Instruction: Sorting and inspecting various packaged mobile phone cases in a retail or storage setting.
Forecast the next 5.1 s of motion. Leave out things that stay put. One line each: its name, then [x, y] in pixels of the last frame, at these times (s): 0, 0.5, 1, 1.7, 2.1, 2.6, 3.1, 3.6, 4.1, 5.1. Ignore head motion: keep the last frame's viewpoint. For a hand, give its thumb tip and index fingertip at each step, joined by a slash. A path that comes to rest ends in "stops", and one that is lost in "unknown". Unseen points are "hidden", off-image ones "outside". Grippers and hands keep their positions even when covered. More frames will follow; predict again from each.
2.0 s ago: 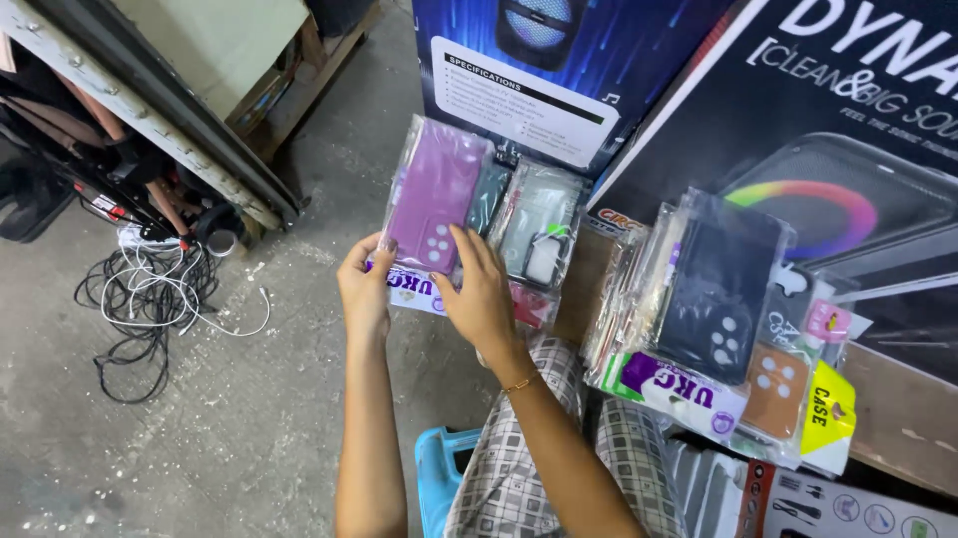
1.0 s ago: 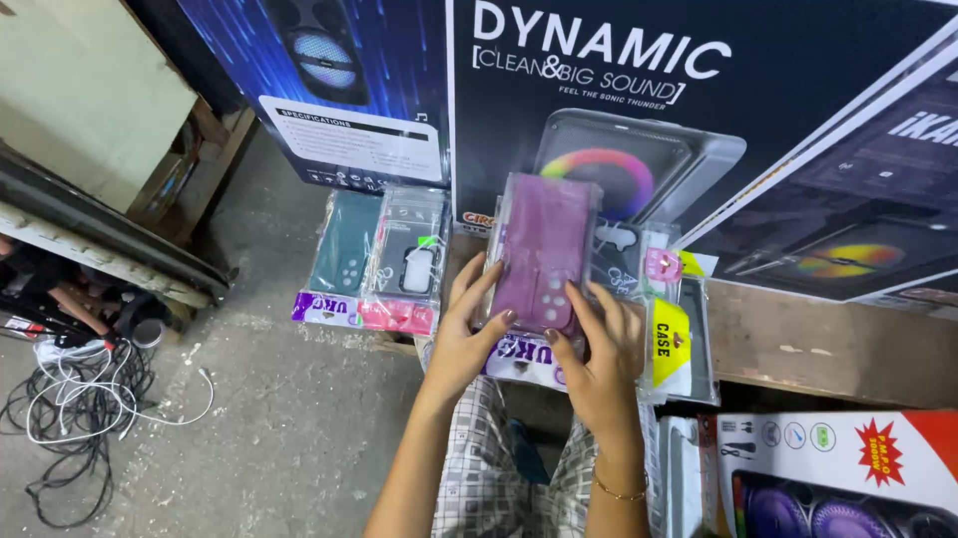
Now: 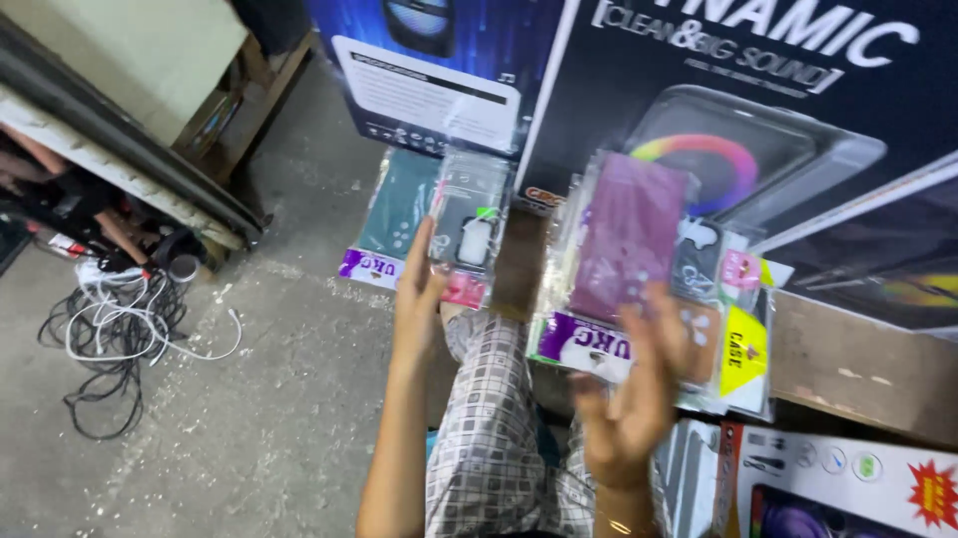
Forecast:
teal phone case in UKC packet: [392, 214] [406, 216] [380, 224] [472, 228] [636, 234] stops
grey phone case in packet with green sticker: [470, 218] [470, 218] [470, 218] [470, 218] [470, 218] [470, 218] [470, 218] [474, 206] [427, 198] [753, 300]
left hand: [448, 268]/[428, 221] [381, 251]/[366, 234] [360, 266]/[348, 251] [427, 301]/[407, 238] [584, 293]/[575, 229] [572, 286]/[557, 220] [459, 251]/[454, 206] [435, 238]/[429, 218] [381, 252]/[381, 221] [752, 390]/[730, 303]
right hand: [577, 363]/[623, 298] [371, 276]/[396, 247] [364, 297]/[379, 263] [474, 354]/[490, 295] [644, 326]/[667, 294] [648, 322]/[687, 280] [600, 392]/[654, 334] [455, 273]/[486, 235] [435, 295]/[445, 250] [746, 383]/[789, 353]

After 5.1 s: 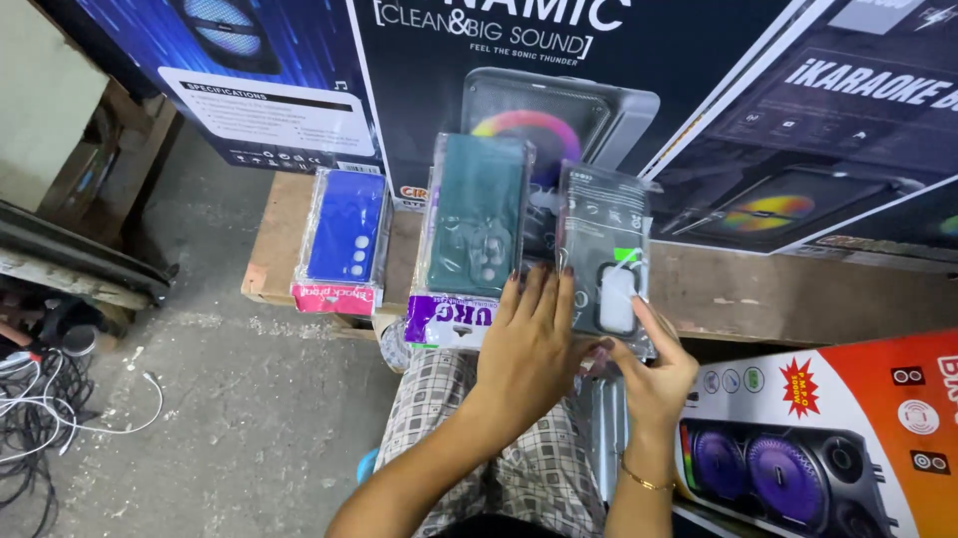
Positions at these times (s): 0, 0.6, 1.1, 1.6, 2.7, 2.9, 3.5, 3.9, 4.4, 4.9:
grey phone case in packet with green sticker: [605, 262] [566, 257] [568, 265] [569, 261] hidden hidden hidden hidden hidden hidden
blue phone case in packet with pink header: [344, 235] [344, 235] [344, 235] [339, 240] [549, 237] [593, 252] [570, 260] stops
left hand: [598, 343]/[562, 271] [556, 351]/[536, 290] [473, 312]/[465, 244] [310, 269]/[279, 247] [529, 353]/[483, 266] [585, 337]/[544, 259] [548, 321]/[537, 273] [539, 341]/[543, 280] [294, 292]/[280, 260] [332, 284]/[314, 255]
right hand: [607, 337]/[637, 301] [570, 328]/[583, 293] [562, 359]/[570, 334] [336, 326]/[345, 278] [569, 342]/[594, 314] [617, 331]/[643, 307] [591, 329]/[596, 296] [581, 335]/[607, 294] [309, 389]/[304, 338] [355, 306]/[359, 273]

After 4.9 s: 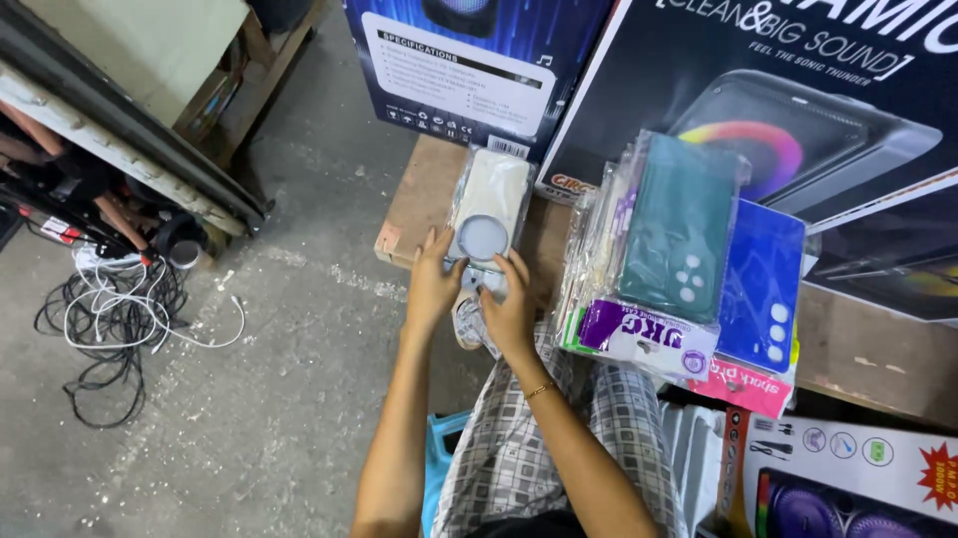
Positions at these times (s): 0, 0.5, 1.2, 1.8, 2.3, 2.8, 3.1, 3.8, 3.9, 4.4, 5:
white phone case with round camera cutout: [488, 214] [488, 208] [792, 296] [762, 299] [775, 296] [775, 296] [775, 296] [775, 296] hidden hidden hidden
black phone case in packet with green header: hidden hidden [501, 227] [501, 227] [501, 227] [490, 219] [475, 240] [722, 279] [790, 295] [797, 301] [786, 305]
left hand: [465, 261]/[453, 228] [467, 310]/[434, 266] [743, 387]/[777, 328] [751, 409]/[789, 342] [467, 259]/[441, 218] [468, 266]/[444, 235] [464, 288]/[440, 258] [669, 431]/[626, 344] [738, 425]/[716, 344] [768, 384]/[763, 330] [749, 390]/[761, 344]
right hand: [483, 289]/[496, 257] [509, 332]/[526, 301] [804, 388]/[828, 368] [777, 370]/[807, 341] [498, 364]/[503, 320] [483, 290]/[500, 251] [482, 300]/[495, 265] [710, 443]/[745, 391] [773, 423]/[820, 389] [790, 387]/[829, 365] [821, 414]/[859, 391]

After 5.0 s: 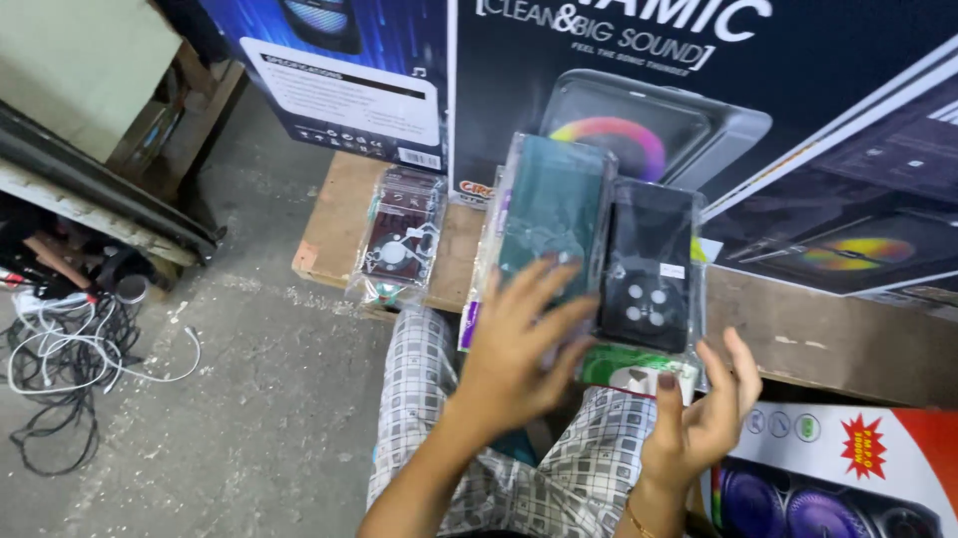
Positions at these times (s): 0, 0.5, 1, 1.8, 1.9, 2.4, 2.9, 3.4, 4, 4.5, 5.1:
maroon phone case in printed clear packet: [401, 239] [401, 239] [385, 244] [481, 226] [549, 232] [652, 256] [649, 264] [660, 262] [660, 262] [660, 262] hidden
black phone case in printed packet with pink tab: hidden hidden [407, 218] [407, 218] [407, 218] [407, 218] [407, 218] [407, 218] [393, 234] [354, 245] [656, 236]
left hand: [588, 348]/[592, 305] [343, 253]/[336, 239] [374, 273]/[363, 252] [447, 356]/[401, 279] [502, 358]/[452, 262] [636, 339]/[616, 273] [638, 341]/[625, 280] [375, 260]/[362, 223] [379, 269]/[358, 248] [330, 317]/[306, 281] [616, 348]/[593, 264]
right hand: [660, 364]/[692, 340] [392, 333]/[394, 295] [403, 292]/[416, 257] [497, 370]/[521, 326] [551, 371]/[576, 337] [674, 340]/[696, 314] [662, 342]/[687, 311] [392, 389]/[386, 354] [398, 289]/[403, 255] [365, 351]/[366, 304] [640, 350]/[679, 308]

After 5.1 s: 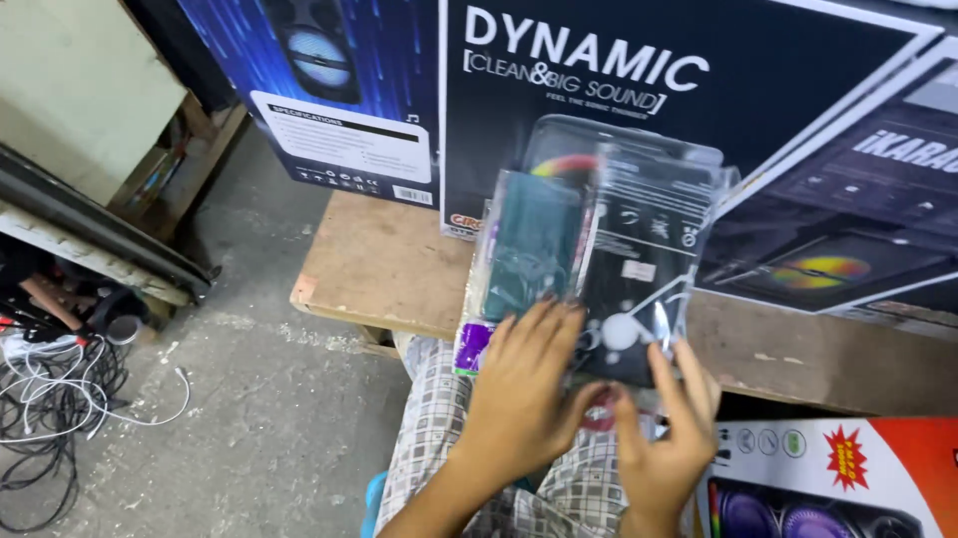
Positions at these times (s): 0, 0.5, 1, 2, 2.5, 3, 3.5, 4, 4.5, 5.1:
black phone case in printed packet with pink tab: [636, 276] [641, 302] stops
left hand: [597, 385]/[573, 306] [639, 381]/[609, 315] [484, 272]/[479, 224] [486, 300]/[482, 254] [497, 314]/[492, 268] [511, 327]/[500, 273] [516, 326]/[500, 266] [530, 335]/[503, 269] [527, 334]/[501, 265] [751, 523]/[776, 470]
right hand: [622, 386]/[656, 346] [650, 377]/[671, 341] [717, 341]/[710, 300] [707, 350]/[717, 299] [668, 350]/[684, 309] [599, 370]/[604, 321] [600, 373]/[608, 318] [558, 340]/[582, 292] [576, 345]/[593, 297] [756, 428]/[772, 399]

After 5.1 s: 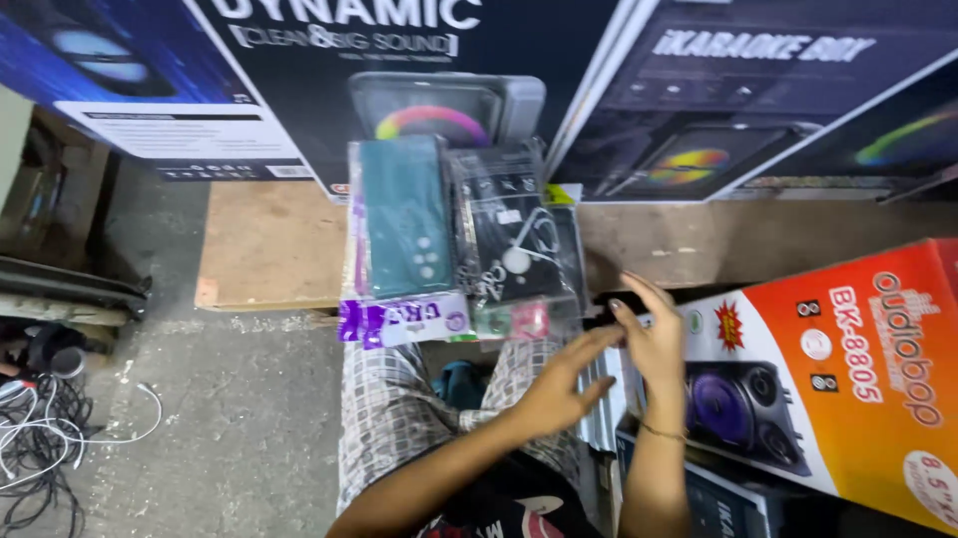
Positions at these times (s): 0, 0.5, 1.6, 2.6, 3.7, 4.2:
smoky phone case in packet with yellow header: [566, 251] [560, 259] [679, 275] [221, 271] [219, 217] [217, 208]
left hand: [611, 385]/[624, 336] [573, 344]/[566, 312] [653, 381]/[631, 311] [219, 335]/[195, 313] [246, 277]/[229, 245] [239, 271]/[214, 224]
right hand: [618, 304]/[627, 275] [571, 305]/[585, 278] [727, 351]/[732, 333] [261, 324]/[277, 283] [261, 275]/[282, 236] [226, 304]/[220, 257]

